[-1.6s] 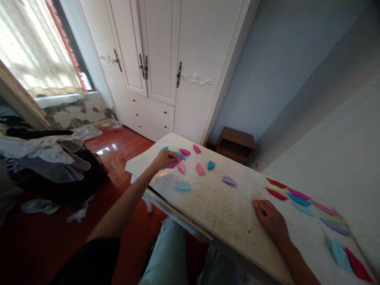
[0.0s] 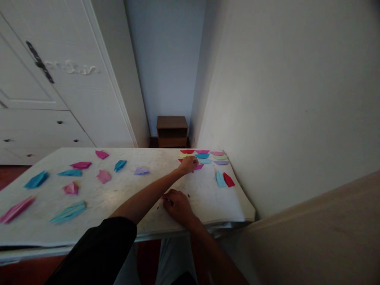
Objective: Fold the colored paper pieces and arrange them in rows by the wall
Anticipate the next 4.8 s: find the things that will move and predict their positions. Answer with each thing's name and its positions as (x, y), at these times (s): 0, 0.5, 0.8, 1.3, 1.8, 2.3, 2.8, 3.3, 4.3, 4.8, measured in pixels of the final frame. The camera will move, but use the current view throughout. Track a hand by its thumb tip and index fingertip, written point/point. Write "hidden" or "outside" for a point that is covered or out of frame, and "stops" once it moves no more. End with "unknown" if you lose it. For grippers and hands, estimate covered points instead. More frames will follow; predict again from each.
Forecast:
blue paper boat: (71, 173) (71, 173) (71, 173) (71, 173) (71, 173) (71, 173) (71, 173) (83, 178) (113, 192) (123, 202)
left hand: (197, 164)/(198, 166) (196, 169)/(195, 166) (196, 167)/(195, 165) (182, 171)/(183, 171) (130, 205)/(130, 206) (115, 205)/(112, 207) (106, 198)/(111, 194) (112, 201)/(112, 198) (102, 197)/(109, 201) (117, 205)/(124, 209)
right hand: (165, 201)/(160, 199) (164, 201)/(162, 205) (166, 201)/(164, 205) (166, 200)/(162, 203) (162, 197)/(162, 197) (96, 175)/(93, 173) (79, 177)/(75, 177) unknown

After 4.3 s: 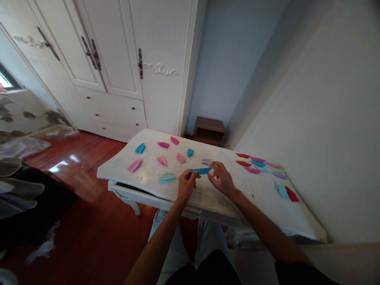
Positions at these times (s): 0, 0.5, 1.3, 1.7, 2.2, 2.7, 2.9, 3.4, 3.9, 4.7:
blue paper boat: (201, 170) (209, 180) (274, 174) (273, 175) (271, 174) (268, 174) (272, 175) stops
left hand: (197, 171)/(198, 176) (207, 181)/(206, 185) (231, 187)/(231, 191) (231, 186)/(230, 190) (231, 186)/(230, 190) (231, 185)/(228, 188) (232, 185)/(228, 188) (232, 185)/(229, 188) (231, 185)/(228, 188) (223, 184)/(223, 188)
right hand: (210, 174)/(207, 167) (215, 179)/(214, 179) (276, 172)/(276, 173) (278, 174)/(275, 173) (276, 178)/(271, 175) (275, 177)/(268, 172) (285, 174)/(278, 171) (286, 176)/(281, 174) (285, 176)/(279, 174) (236, 186)/(232, 186)

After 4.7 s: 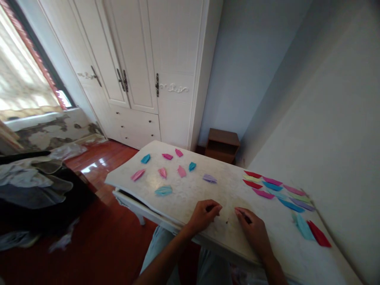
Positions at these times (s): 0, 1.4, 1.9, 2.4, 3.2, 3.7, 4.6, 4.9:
pink paper boat: (163, 173) (175, 183) (221, 207) (248, 214) (281, 214) (282, 215) (288, 216) (287, 215)
left hand: (220, 206)/(220, 211) (173, 175)/(176, 177) (223, 196)/(221, 201) (254, 207)/(249, 207) (283, 206)/(279, 206) (289, 225)/(285, 210) (294, 225)/(288, 212) (293, 223)/(287, 212)
right hand: (237, 211)/(234, 210) (236, 212)/(234, 211) (232, 213)/(226, 215) (256, 219)/(252, 228) (304, 237)/(304, 225) (301, 233)/(300, 223) (304, 232)/(306, 222) (303, 233)/(302, 226)

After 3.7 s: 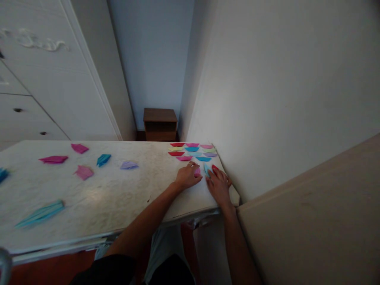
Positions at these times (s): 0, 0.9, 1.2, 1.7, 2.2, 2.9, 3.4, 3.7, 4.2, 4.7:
lavender paper boat: (129, 165) (129, 165) (129, 165) (129, 165) (129, 165) (129, 165) (129, 165) (129, 165) (128, 167) (108, 187)
left hand: (201, 177)/(199, 166) (204, 174)/(201, 167) (204, 174)/(201, 167) (203, 175)/(202, 166) (203, 174)/(201, 165) (200, 175)/(198, 163) (151, 194)/(152, 192) (116, 201)/(114, 203) (108, 201)/(108, 204) (108, 199)/(98, 181)
right hand: (208, 178)/(208, 171) (209, 177)/(211, 169) (208, 178)/(208, 173) (209, 178)/(209, 171) (214, 177)/(215, 170) (216, 176)/(219, 168) (213, 181)/(211, 177) (160, 179)/(159, 173) (130, 170)/(131, 165) (109, 189)/(117, 186)

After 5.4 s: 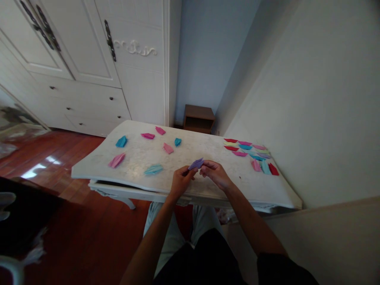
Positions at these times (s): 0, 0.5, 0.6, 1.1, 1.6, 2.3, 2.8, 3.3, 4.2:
lavender paper boat: (197, 164) (216, 159) (228, 158) (250, 161) (249, 159) (248, 164) stops
light blue paper boat: (153, 169) (153, 169) (153, 169) (153, 169) (153, 169) (153, 169) (152, 170) (150, 169) (166, 163)
left hand: (197, 169)/(197, 173) (198, 171)/(198, 171) (198, 170)/(197, 171) (209, 172)/(209, 171) (217, 173)/(216, 173) (215, 173)/(216, 174) (154, 174)/(148, 166) (152, 174)/(149, 164) (162, 160)/(157, 158)
right hand: (202, 167)/(200, 166) (220, 156)/(219, 158) (231, 155)/(229, 158) (252, 159)/(250, 161) (247, 169)/(244, 164) (240, 175)/(234, 173) (240, 178)/(238, 177) stops

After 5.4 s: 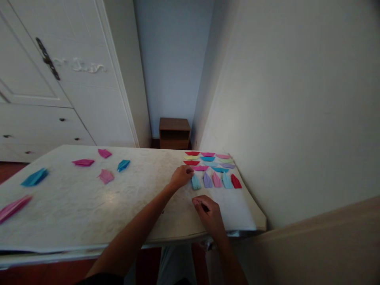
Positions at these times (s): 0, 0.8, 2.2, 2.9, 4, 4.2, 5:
pale pink paper boat: (106, 176) (106, 176) (106, 176) (105, 179) (188, 191) (208, 190) (245, 197)
left hand: (193, 173)/(194, 173) (198, 186)/(197, 177) (119, 208)/(123, 212) (119, 211)/(124, 213) (143, 203)/(147, 204) (165, 201)/(168, 203) (178, 204)/(180, 205)
right hand: (196, 201)/(191, 202) (196, 201)/(192, 204) (146, 197)/(147, 193) (109, 183)/(109, 180) (188, 190)/(193, 189) (211, 190)/(214, 189) (249, 195)/(247, 194)

